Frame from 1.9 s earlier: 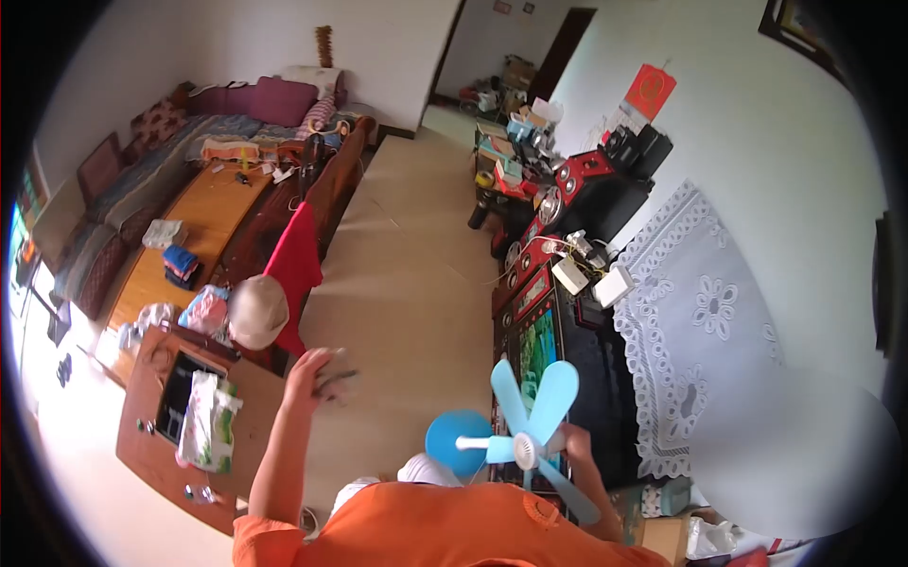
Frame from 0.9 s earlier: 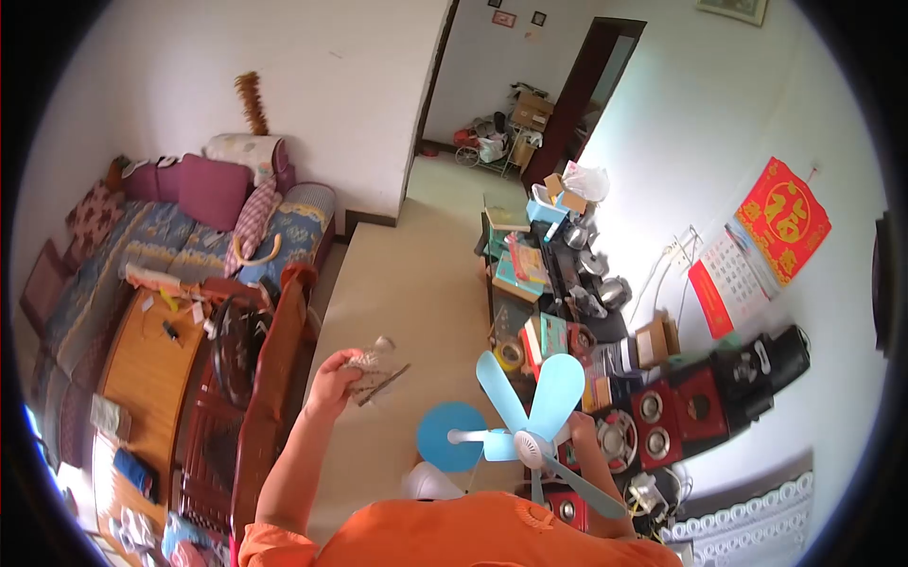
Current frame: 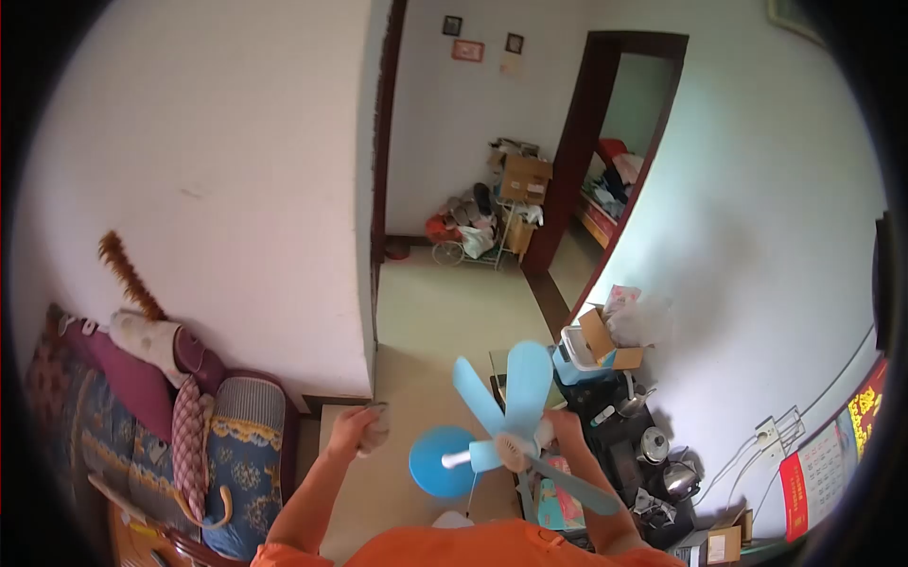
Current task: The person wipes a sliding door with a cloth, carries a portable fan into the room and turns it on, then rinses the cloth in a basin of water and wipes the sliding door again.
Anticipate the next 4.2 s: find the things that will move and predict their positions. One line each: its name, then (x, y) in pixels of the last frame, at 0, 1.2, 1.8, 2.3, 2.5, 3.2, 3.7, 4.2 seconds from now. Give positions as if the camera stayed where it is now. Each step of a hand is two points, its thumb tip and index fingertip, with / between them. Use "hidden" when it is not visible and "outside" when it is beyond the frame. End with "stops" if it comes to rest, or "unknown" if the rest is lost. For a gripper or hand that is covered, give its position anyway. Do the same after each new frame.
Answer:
light blue pedestal fan: (508, 448) (453, 203) (384, 185) (332, 180) (315, 174) (314, 149) (324, 115) (332, 113)
beige cleaning cloth: (373, 428) hidden (381, 181) (335, 169) (327, 162) (305, 143) (309, 139) (335, 121)
left hand: (374, 412)/(377, 419) (453, 206)/(444, 202) (383, 171)/(376, 176) (338, 162)/(329, 163) (320, 158)/(311, 160) (308, 140)/(304, 139) (316, 136)/(315, 137) (340, 116)/(339, 117)
right hand: (545, 415)/(542, 423) (464, 192)/(465, 199) (389, 171)/(390, 177) (336, 167)/(337, 172) (322, 161)/(323, 167) (323, 138)/(323, 143) (334, 106)/(333, 111) (337, 100)/(337, 104)

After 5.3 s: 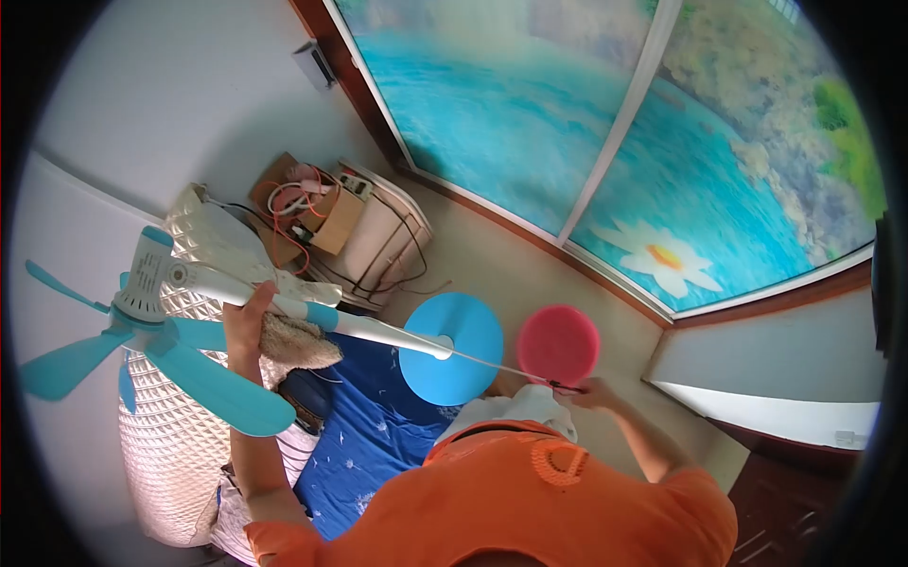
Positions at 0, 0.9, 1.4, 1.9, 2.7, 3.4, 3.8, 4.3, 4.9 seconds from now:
light blue pedestal fan: (184, 305) (347, 342) (368, 316) (376, 298) (372, 270) stops
beige cleaning cloth: (295, 342) (380, 323) (396, 312) (416, 295) (345, 128) (305, 184) (303, 119) (341, 161) (307, 241)
red and black power cord with yellow plug: (562, 387) (622, 79) (406, 64) (421, 130) (379, 130) (367, 156) (340, 123) (357, 141) (409, 194)
left hand: (268, 288)/(265, 282) (362, 304)/(368, 307) (378, 305)/(382, 307) (393, 295)/(396, 299) (325, 107)/(339, 109) (295, 169)/(300, 176) (293, 103)/(300, 108) (341, 137)/(341, 146) (294, 248)/(292, 252)
right hand: (570, 398)/(571, 396) (521, 70)/(509, 58) (339, 71)/(338, 69) (362, 127)/(362, 127) (394, 93)/(397, 108) (338, 106)/(338, 109) (304, 97)/(300, 104) (304, 119)/(306, 124) (341, 167)/(347, 166)

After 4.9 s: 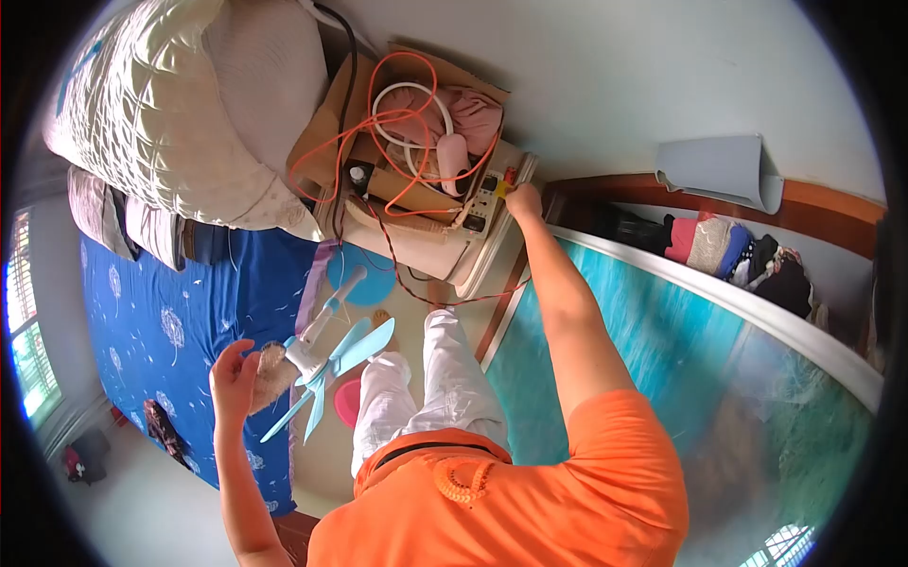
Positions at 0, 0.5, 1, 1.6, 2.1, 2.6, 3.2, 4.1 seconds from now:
light blue pedestal fan: (315, 360) (315, 360) (315, 360) (315, 360) (315, 360) (300, 376) (279, 373) (281, 367)
beige cleaning cloth: (271, 377) (275, 377) (274, 377) (278, 377) (263, 349) (254, 330) (233, 335) (221, 370)
red and black power cord with yellow plug: (475, 299) (475, 295) (481, 300) (471, 301) (468, 304) (467, 325) stops
left hand: (254, 357)/(251, 346) (256, 365)/(253, 354) (254, 364)/(250, 354) (257, 365)/(254, 352) (239, 365)/(238, 340) (272, 357)/(285, 349) (251, 366)/(262, 347) (219, 360)/(216, 344)
right hand: (508, 189)/(514, 194) (502, 187)/(505, 187) (499, 225)/(503, 232) (486, 229)/(490, 227) (488, 224)/(503, 214) (503, 406)/(513, 399) (468, 447)/(479, 441) (471, 414)/(477, 408)

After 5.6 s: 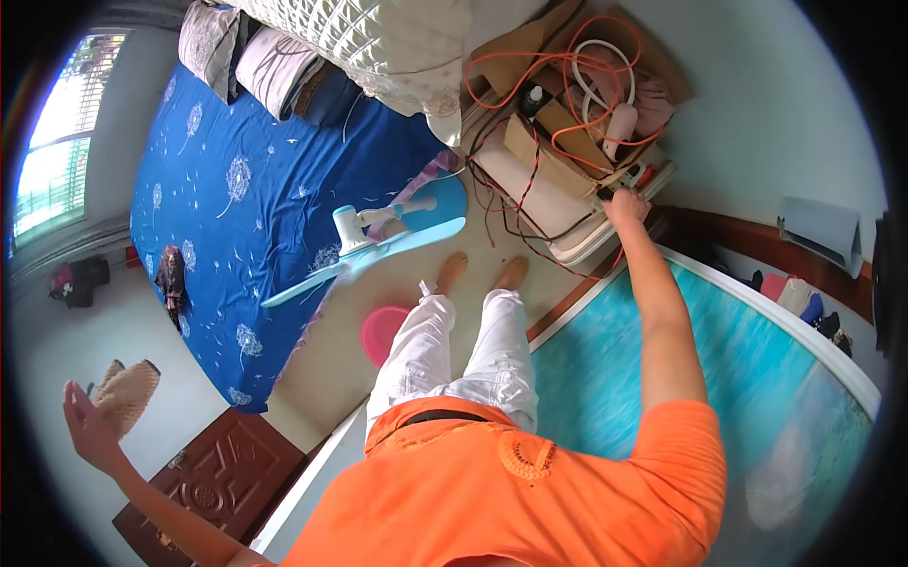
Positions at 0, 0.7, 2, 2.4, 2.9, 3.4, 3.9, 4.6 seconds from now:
beige cleaning cloth: (125, 397) (143, 261) (283, 237) (287, 236) (302, 222) (325, 199) (298, 205) (511, 479)
red and black power cord with yellow plug: (585, 275) (568, 286) (593, 267) (589, 266) (592, 263) (601, 260) (606, 259) hidden
left hand: (76, 388)/(69, 382) (97, 226)/(93, 208) (236, 207)/(238, 193) (238, 208)/(241, 191) (253, 194)/(256, 178) (277, 167)/(281, 152) (247, 166)/(251, 150) (519, 515)/(547, 503)
right hand: (616, 202)/(622, 196) (591, 356)/(610, 351) (645, 212)/(655, 205) (652, 191)/(657, 179) (649, 173)/(647, 172) (644, 169)/(642, 170) (659, 183)/(675, 166) (483, 445)/(529, 436)

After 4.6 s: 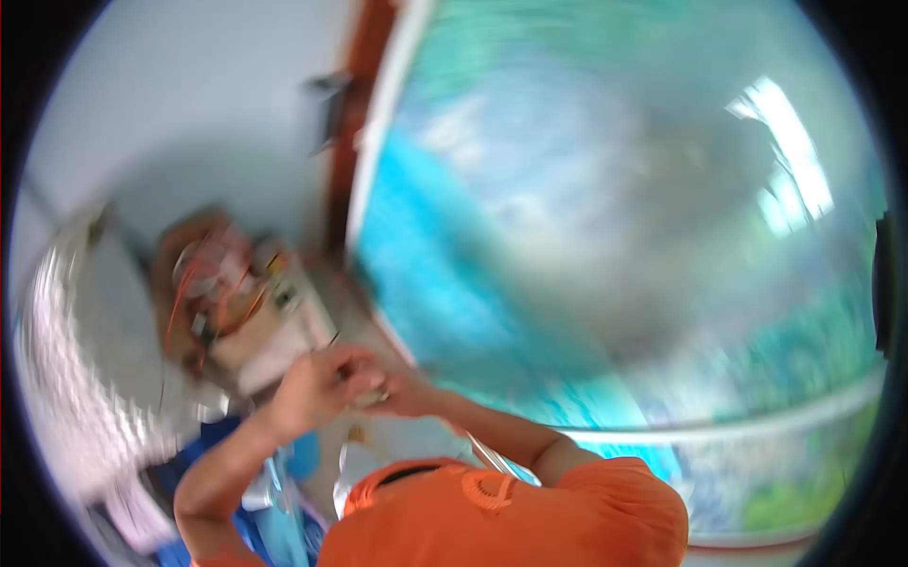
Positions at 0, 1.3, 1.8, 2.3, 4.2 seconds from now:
beige cleaning cloth: (369, 391) hidden hidden hidden outside

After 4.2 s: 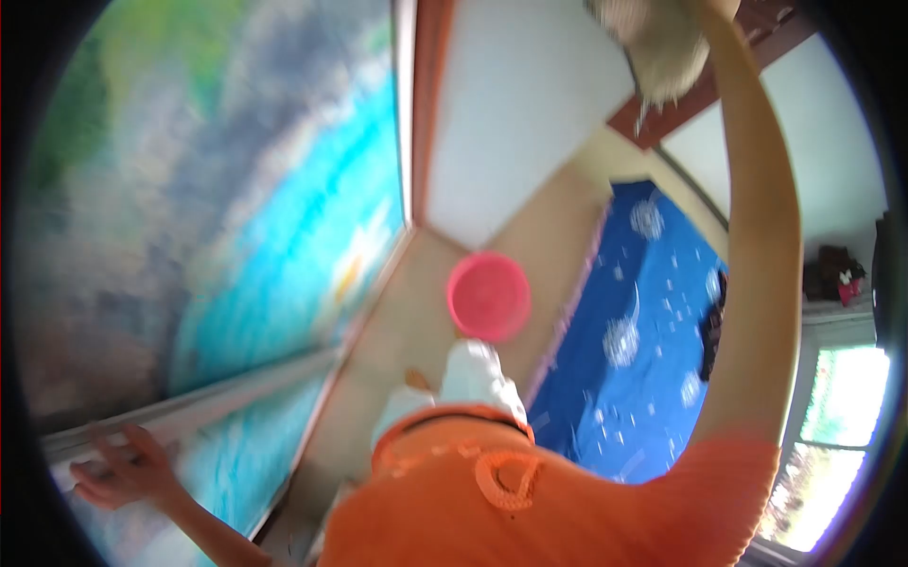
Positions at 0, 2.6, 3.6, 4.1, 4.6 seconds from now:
beige cleaning cloth: (660, 43) hidden hidden hidden (106, 316)
left hand: (117, 428)/(87, 421) (106, 304)/(65, 315) (110, 311)/(68, 319) (112, 314)/(71, 318) (157, 498)/(130, 519)

